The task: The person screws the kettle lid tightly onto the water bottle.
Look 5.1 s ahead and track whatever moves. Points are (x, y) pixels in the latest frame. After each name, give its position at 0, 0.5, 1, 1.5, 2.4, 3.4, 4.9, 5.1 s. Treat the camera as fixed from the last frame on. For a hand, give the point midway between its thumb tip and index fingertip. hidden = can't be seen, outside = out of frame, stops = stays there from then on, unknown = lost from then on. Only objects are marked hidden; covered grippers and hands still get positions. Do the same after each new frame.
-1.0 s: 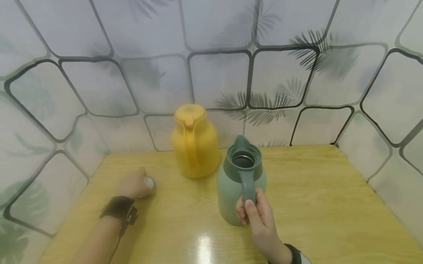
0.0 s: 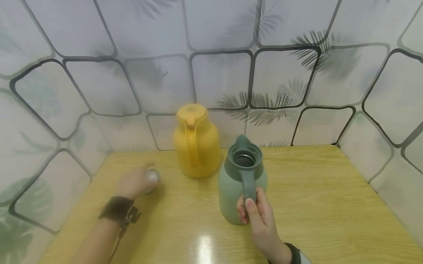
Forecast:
gray-green kettle lid with white stopper: (152, 178) (155, 169) (155, 161) (160, 145) (213, 126) (243, 137) (248, 150) (248, 150)
left hand: (157, 171) (161, 161) (161, 152) (170, 136) (222, 120) (245, 137) (250, 157) (251, 158)

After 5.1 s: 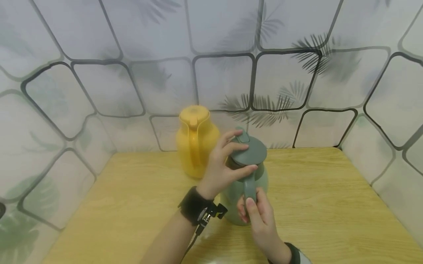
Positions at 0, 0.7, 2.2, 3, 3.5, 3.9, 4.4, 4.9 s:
left hand: (251, 159) (249, 156) (258, 142) (258, 148) (258, 152) (257, 153) (255, 154) (250, 155)

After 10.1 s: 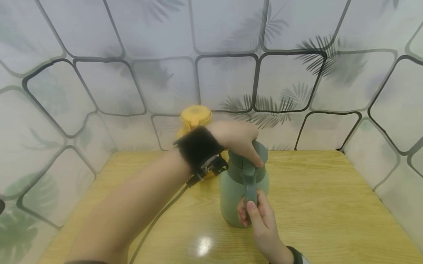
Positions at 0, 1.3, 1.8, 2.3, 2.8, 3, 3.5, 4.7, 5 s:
left hand: (254, 157) (256, 156) (256, 156) (262, 152) (257, 158) stops

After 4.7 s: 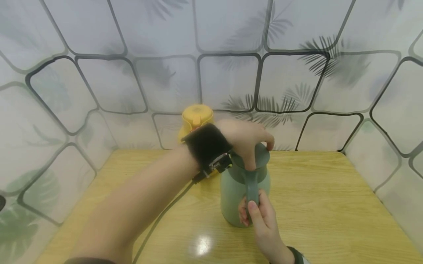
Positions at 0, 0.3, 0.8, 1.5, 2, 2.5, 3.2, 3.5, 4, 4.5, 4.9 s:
left hand: (260, 158) (258, 160) (261, 159) (259, 157) (260, 157) (262, 158) (259, 160) (257, 161) (268, 153) (261, 144) (264, 152)

